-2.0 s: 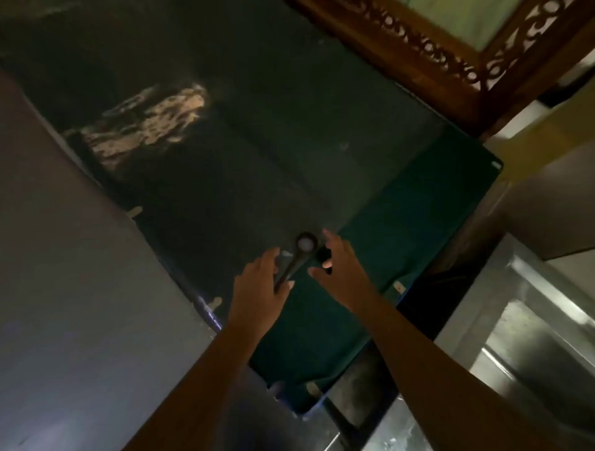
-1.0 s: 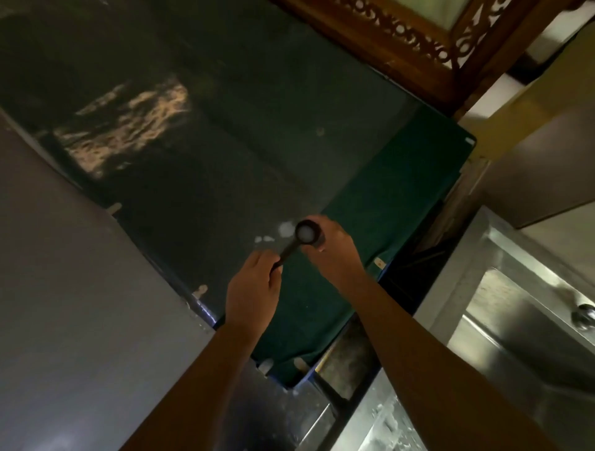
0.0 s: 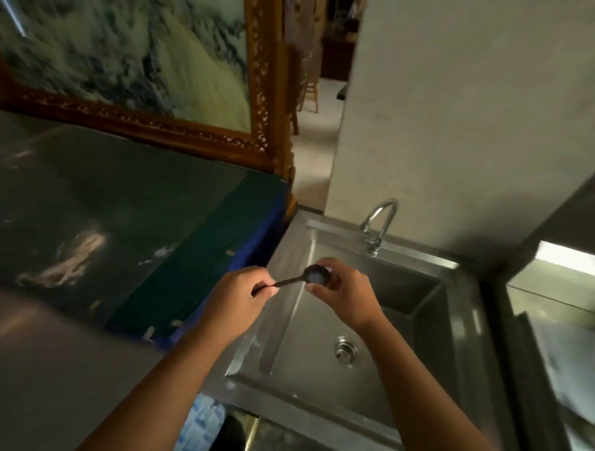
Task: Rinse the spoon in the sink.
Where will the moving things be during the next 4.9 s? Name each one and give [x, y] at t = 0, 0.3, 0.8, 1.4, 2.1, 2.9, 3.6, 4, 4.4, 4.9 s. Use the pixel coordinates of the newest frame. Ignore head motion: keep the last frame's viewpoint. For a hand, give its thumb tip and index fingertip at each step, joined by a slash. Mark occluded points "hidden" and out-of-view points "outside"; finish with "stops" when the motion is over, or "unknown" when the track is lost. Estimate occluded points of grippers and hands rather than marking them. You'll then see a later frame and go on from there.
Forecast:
dark long-handled spoon: [277, 284] [350, 309] [373, 279] [347, 241] [341, 251] [338, 251] stops
left hand: [274, 290]/[271, 291] [352, 313]/[340, 308] [375, 285]/[357, 282] [358, 243]/[360, 241] [352, 255]/[353, 253] [348, 251]/[349, 252] stops
right hand: [307, 288]/[313, 269] [385, 320]/[396, 299] [403, 296]/[421, 288] [368, 253]/[382, 244] [382, 240]/[385, 240] [371, 235]/[374, 232] [372, 229]/[374, 232] [372, 229]/[375, 231] [375, 246]/[380, 247] [358, 245]/[353, 251]

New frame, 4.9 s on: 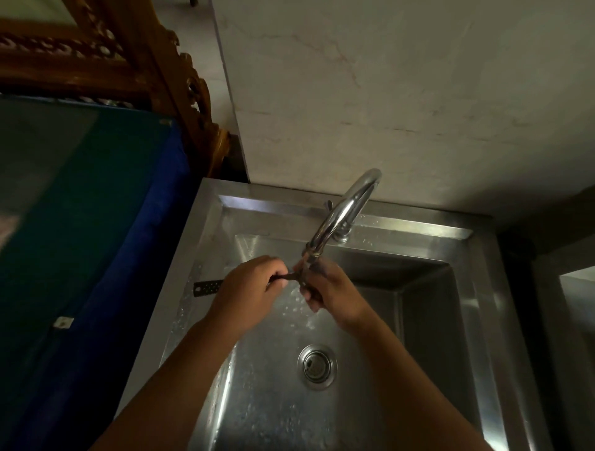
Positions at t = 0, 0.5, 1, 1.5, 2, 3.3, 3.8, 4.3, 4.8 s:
dark long-handled spoon: [265, 281] [270, 274] [292, 310] [256, 257] [304, 316] [314, 272] [260, 263] [308, 273] [300, 313]
left hand: [283, 279]/[283, 280] [302, 256]/[307, 266] [311, 262]/[315, 254] [294, 272]/[301, 255] [306, 261]/[313, 249] [311, 239]/[320, 251] [321, 269]/[308, 271] [310, 257]/[316, 256] [307, 273]/[318, 263]
right hand: [305, 266]/[297, 275] [305, 261]/[296, 251] [312, 259]/[308, 261] [309, 270]/[308, 268] [311, 263]/[291, 267] [310, 267]/[307, 273] [308, 276]/[307, 285] [315, 262]/[311, 255] [317, 227]/[322, 206]

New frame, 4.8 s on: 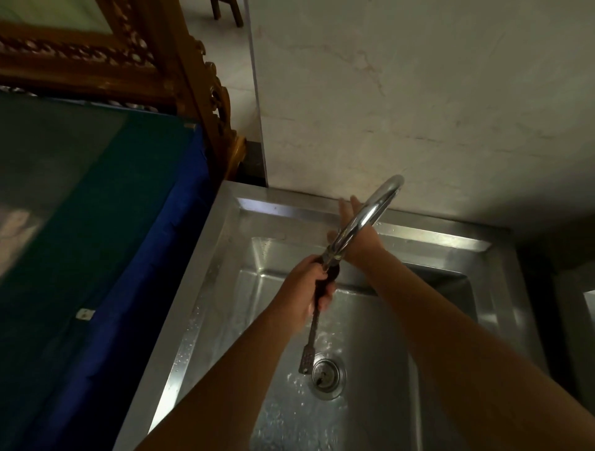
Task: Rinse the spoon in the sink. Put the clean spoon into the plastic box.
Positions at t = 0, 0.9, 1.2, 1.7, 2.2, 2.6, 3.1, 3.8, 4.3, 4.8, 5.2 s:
dark long-handled spoon: [316, 316] [324, 322] [340, 349] outside hidden hidden hidden hidden outside hidden hidden
chrome faucet lever: [345, 219] [349, 238] [349, 238] [349, 238] [349, 238] [349, 238] [349, 238] [349, 238] [349, 238] [349, 238] hidden
left hand: [324, 277]/[335, 268] [316, 279]/[315, 261] [315, 302]/[311, 278] outside/[403, 398] unknown
right hand: [334, 232]/[339, 212] [339, 280]/[330, 285] [359, 350]/[344, 372] outside unknown

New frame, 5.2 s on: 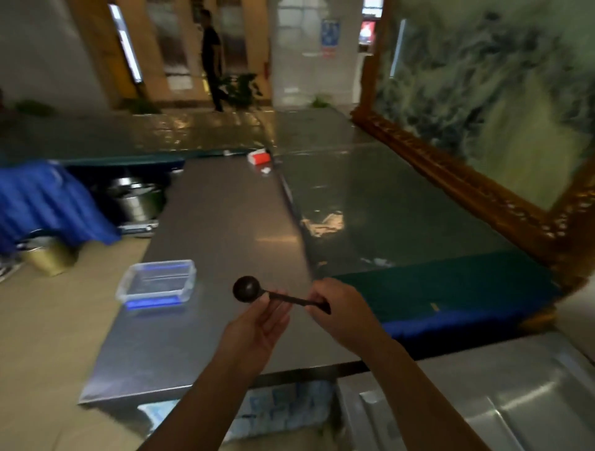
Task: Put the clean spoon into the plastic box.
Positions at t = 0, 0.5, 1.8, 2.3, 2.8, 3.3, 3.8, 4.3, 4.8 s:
dark long-handled spoon: [285, 299] [102, 316] [125, 260] [137, 270] [153, 273] stops
left hand: [270, 300]/[280, 295] [86, 321]/[100, 309] [112, 260]/[123, 256] [128, 268]/[138, 269] [140, 268]/[153, 274] [142, 272]/[156, 278] [145, 271]/[156, 274] [145, 271]/[156, 275] [144, 271]/[151, 274]
right hand: [309, 307]/[314, 307] [129, 320]/[136, 317] [145, 266]/[145, 264] [151, 277]/[151, 276] [160, 275]/[164, 276] [162, 278]/[167, 276] stops

